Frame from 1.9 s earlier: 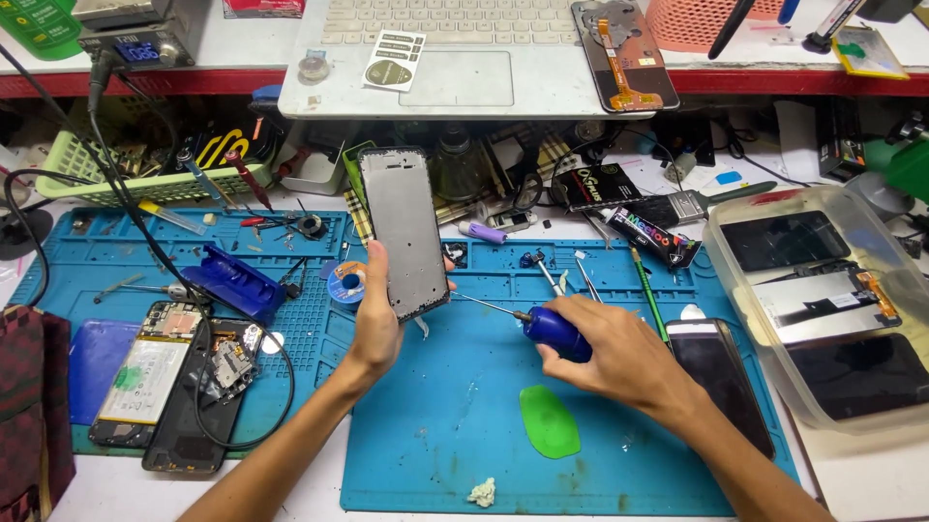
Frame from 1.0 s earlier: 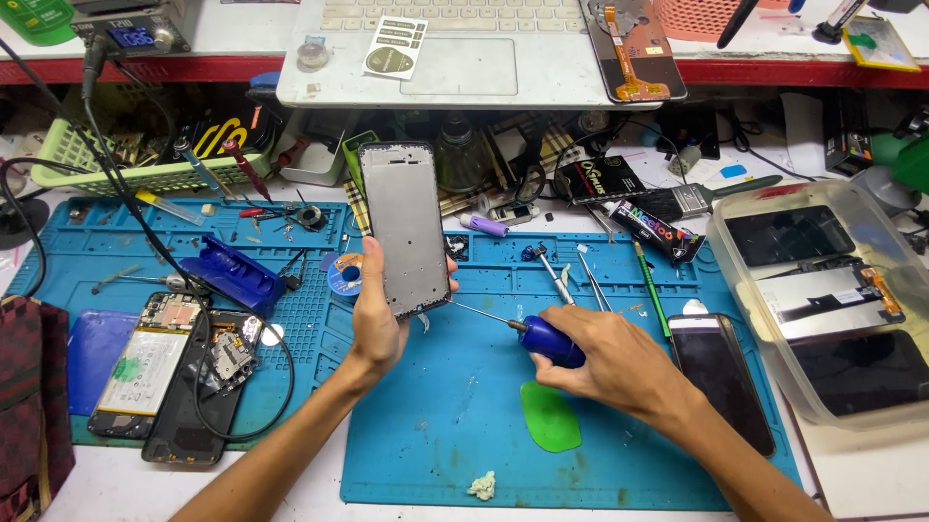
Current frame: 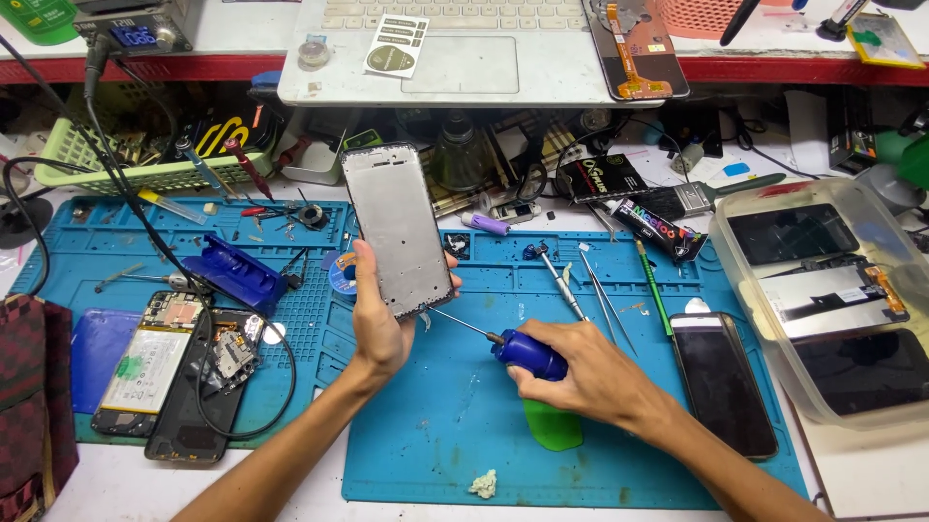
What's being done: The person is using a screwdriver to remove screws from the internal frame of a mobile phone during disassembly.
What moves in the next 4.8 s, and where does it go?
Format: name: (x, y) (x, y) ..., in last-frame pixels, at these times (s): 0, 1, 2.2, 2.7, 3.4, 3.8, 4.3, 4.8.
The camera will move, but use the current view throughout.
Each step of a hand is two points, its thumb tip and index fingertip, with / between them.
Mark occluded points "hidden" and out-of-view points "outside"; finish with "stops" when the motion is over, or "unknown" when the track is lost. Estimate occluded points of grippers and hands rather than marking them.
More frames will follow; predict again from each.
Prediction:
blue electric screwdriver: (530, 354) (529, 353) (547, 333) (542, 340) (547, 337) (544, 338) (550, 330) (560, 325)
left hand: (356, 248)/(433, 232) (358, 242)/(440, 232) (434, 255)/(431, 226) (430, 251)/(426, 220) (425, 251)/(422, 220) (423, 252)/(418, 221) (421, 253)/(419, 230) (429, 251)/(421, 239)
right hand: (512, 374)/(509, 356) (511, 373)/(509, 355) (529, 354)/(535, 321) (525, 360)/(528, 331) (526, 354)/(533, 322) (527, 357)/(530, 326) (532, 348)/(534, 320) (539, 342)/(548, 317)

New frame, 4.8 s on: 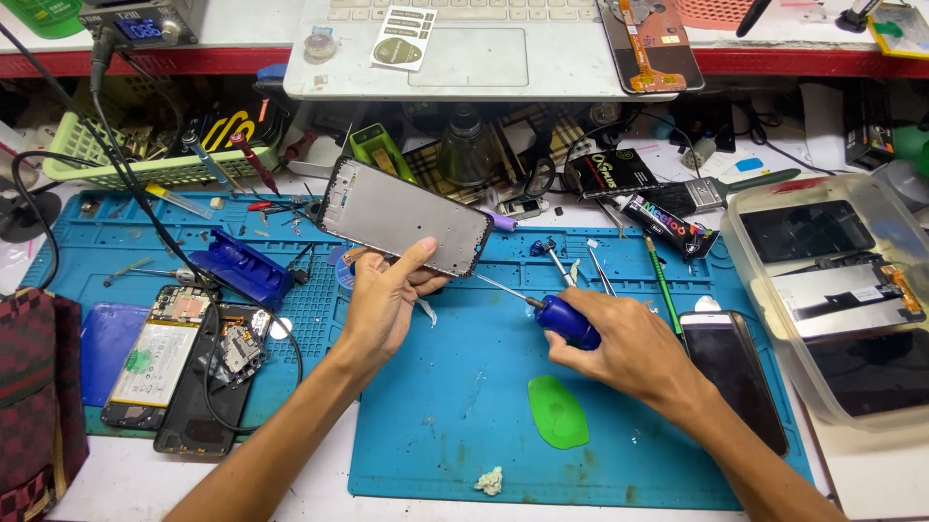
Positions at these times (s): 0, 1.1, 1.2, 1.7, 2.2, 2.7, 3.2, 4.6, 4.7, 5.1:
grey phone frame with black rim: (405, 218) (421, 231) (421, 231) (421, 230) (400, 217) (401, 217) (518, 316) (549, 347) (551, 351) (571, 365)
blue electric screwdriver: (568, 322) (556, 331) (556, 332) (550, 331) (569, 321) (567, 326) (573, 325) (585, 331) (587, 334) (609, 337)
left hand: (436, 246)/(428, 234) (440, 259)/(439, 253) (442, 257)/(442, 250) (445, 255)/(445, 244) (438, 243)/(435, 233) (437, 241)/(434, 233) (521, 340)/(523, 281) (475, 261)/(476, 260) (476, 259)/(477, 259) (424, 208)/(435, 221)
right hand: (546, 338)/(556, 314) (538, 350)/(538, 332) (537, 349)/(537, 331) (532, 348)/(531, 329) (547, 338)/(554, 315) (547, 344)/(552, 323) (558, 330)/(548, 329) (561, 337)/(556, 351) (564, 337)/(561, 353) (584, 344)/(571, 355)

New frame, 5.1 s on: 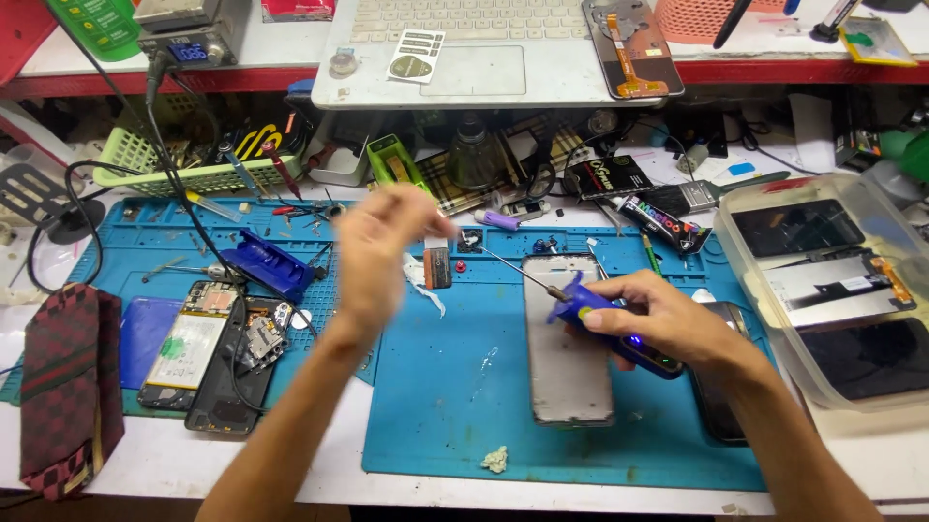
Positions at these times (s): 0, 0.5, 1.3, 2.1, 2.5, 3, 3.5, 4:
grey phone frame with black rim: (568, 341) (571, 312) (550, 335) (574, 330) (559, 341) (559, 351) (569, 334) (568, 341)
blue electric screwdriver: (601, 315) (602, 294) (577, 315) (605, 306) (590, 318) (582, 327) (598, 309) (596, 317)
left hand: (433, 199)/(443, 211) (464, 237)/(480, 230) (479, 262)/(478, 263) (420, 235)/(422, 236) (483, 268)/(487, 262) (473, 287)/(469, 288) (439, 251)/(430, 254) (484, 265)/(481, 270)
right hand: (577, 318)/(568, 335) (581, 291)/(573, 304) (551, 318)/(558, 332) (584, 303)/(582, 325) (563, 318)/(565, 337) (556, 332)/(562, 351) (573, 310)/(578, 331) (571, 320)/(569, 337)

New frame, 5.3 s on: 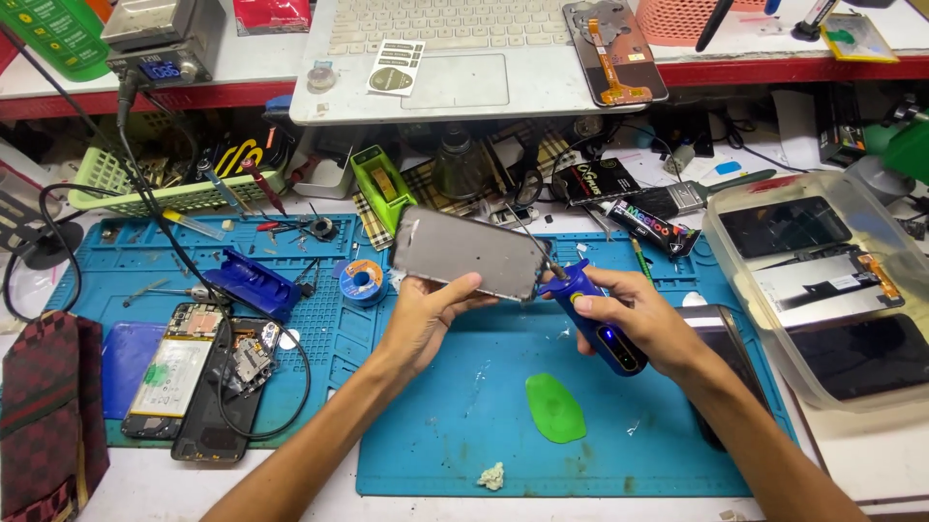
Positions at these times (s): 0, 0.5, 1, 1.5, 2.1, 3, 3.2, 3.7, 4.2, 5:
grey phone frame with black rim: (469, 254) (487, 295) (430, 308) (417, 304) (414, 304) (388, 310) (390, 311) (394, 309) (403, 310) (430, 298)
blue electric screwdriver: (589, 303) (597, 293) (581, 295) (570, 304) (569, 307) (568, 314) (569, 316) (566, 320) (558, 325) (559, 316)
left hand: (481, 279)/(470, 244) (382, 233)/(483, 262) (422, 237)/(480, 274) (419, 232)/(472, 274) (418, 231)/(468, 273) (419, 229)/(456, 277) (419, 234)/(456, 278) (423, 238)/(458, 284) (429, 227)/(464, 278) (432, 229)/(465, 280)
right hand: (578, 302)/(552, 301) (583, 280)/(558, 282) (563, 310)/(564, 297) (545, 318)/(559, 294) (545, 322)/(557, 297) (550, 333)/(557, 296) (551, 333)/(558, 298) (547, 337)/(552, 311) (545, 346)/(547, 322) (539, 333)/(551, 302)

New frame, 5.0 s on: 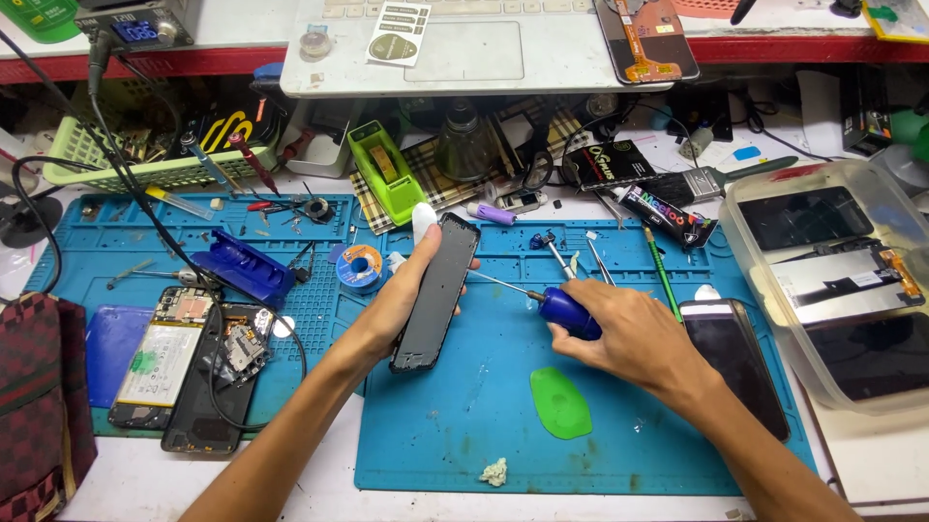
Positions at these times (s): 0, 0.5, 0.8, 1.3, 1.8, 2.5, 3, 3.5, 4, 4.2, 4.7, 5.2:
blue electric screwdriver: (569, 312) (564, 320) (563, 321) (559, 330) (556, 334) (558, 333) (554, 339) (553, 342) (553, 344) (554, 342) (554, 338) (577, 309)
left hand: (439, 218)/(471, 272) (432, 216)/(473, 272) (428, 215)/(481, 262) (421, 214)/(479, 252) (417, 218)/(471, 241) (413, 213)/(472, 245) (404, 209)/(468, 243) (401, 208)/(469, 244) (398, 206)/(470, 247) (397, 206)/(469, 244) (400, 208)/(468, 245) (427, 220)/(477, 259)
right hand: (548, 329)/(560, 296) (542, 339)/(553, 310) (545, 340)/(554, 310) (542, 349)/(548, 317) (543, 354)/(545, 324) (545, 353)/(544, 321) (542, 361)/(543, 328) (541, 366)/(540, 333) (542, 369)/(538, 335) (540, 367)/(539, 331) (543, 363)/(542, 331) (557, 328)/(567, 296)

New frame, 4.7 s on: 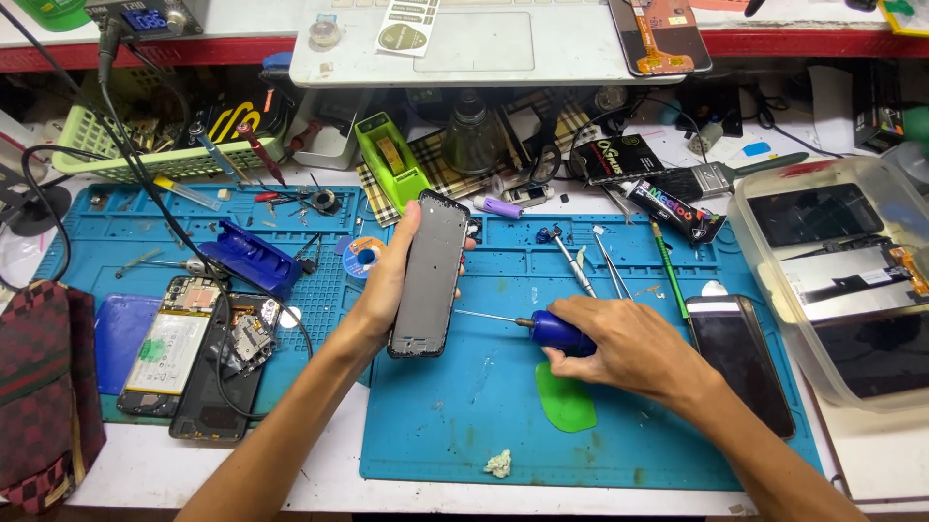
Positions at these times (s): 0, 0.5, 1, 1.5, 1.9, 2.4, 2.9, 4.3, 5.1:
grey phone frame with black rim: (430, 274) (438, 284) (442, 290) (439, 290) (437, 287) (437, 288) (438, 288) (439, 286) (510, 343)
blue electric screwdriver: (560, 332) (584, 303) (578, 308) (579, 311) (578, 313) (577, 313) (579, 311) (573, 319) (568, 323)
left hand: (408, 199)/(475, 238) (435, 212)/(484, 253) (449, 214)/(482, 266) (444, 208)/(485, 263) (435, 208)/(492, 259) (435, 207)/(493, 253) (437, 209)/(493, 257) (441, 207)/(488, 255) (505, 264)/(532, 289)
right hand: (549, 357)/(548, 325) (563, 322)/(574, 290) (555, 328)/(569, 297) (555, 327)/(569, 298) (555, 332)/(567, 303) (556, 332)/(566, 302) (556, 331)/(569, 298) (556, 338)/(563, 311) (550, 331)/(538, 324)

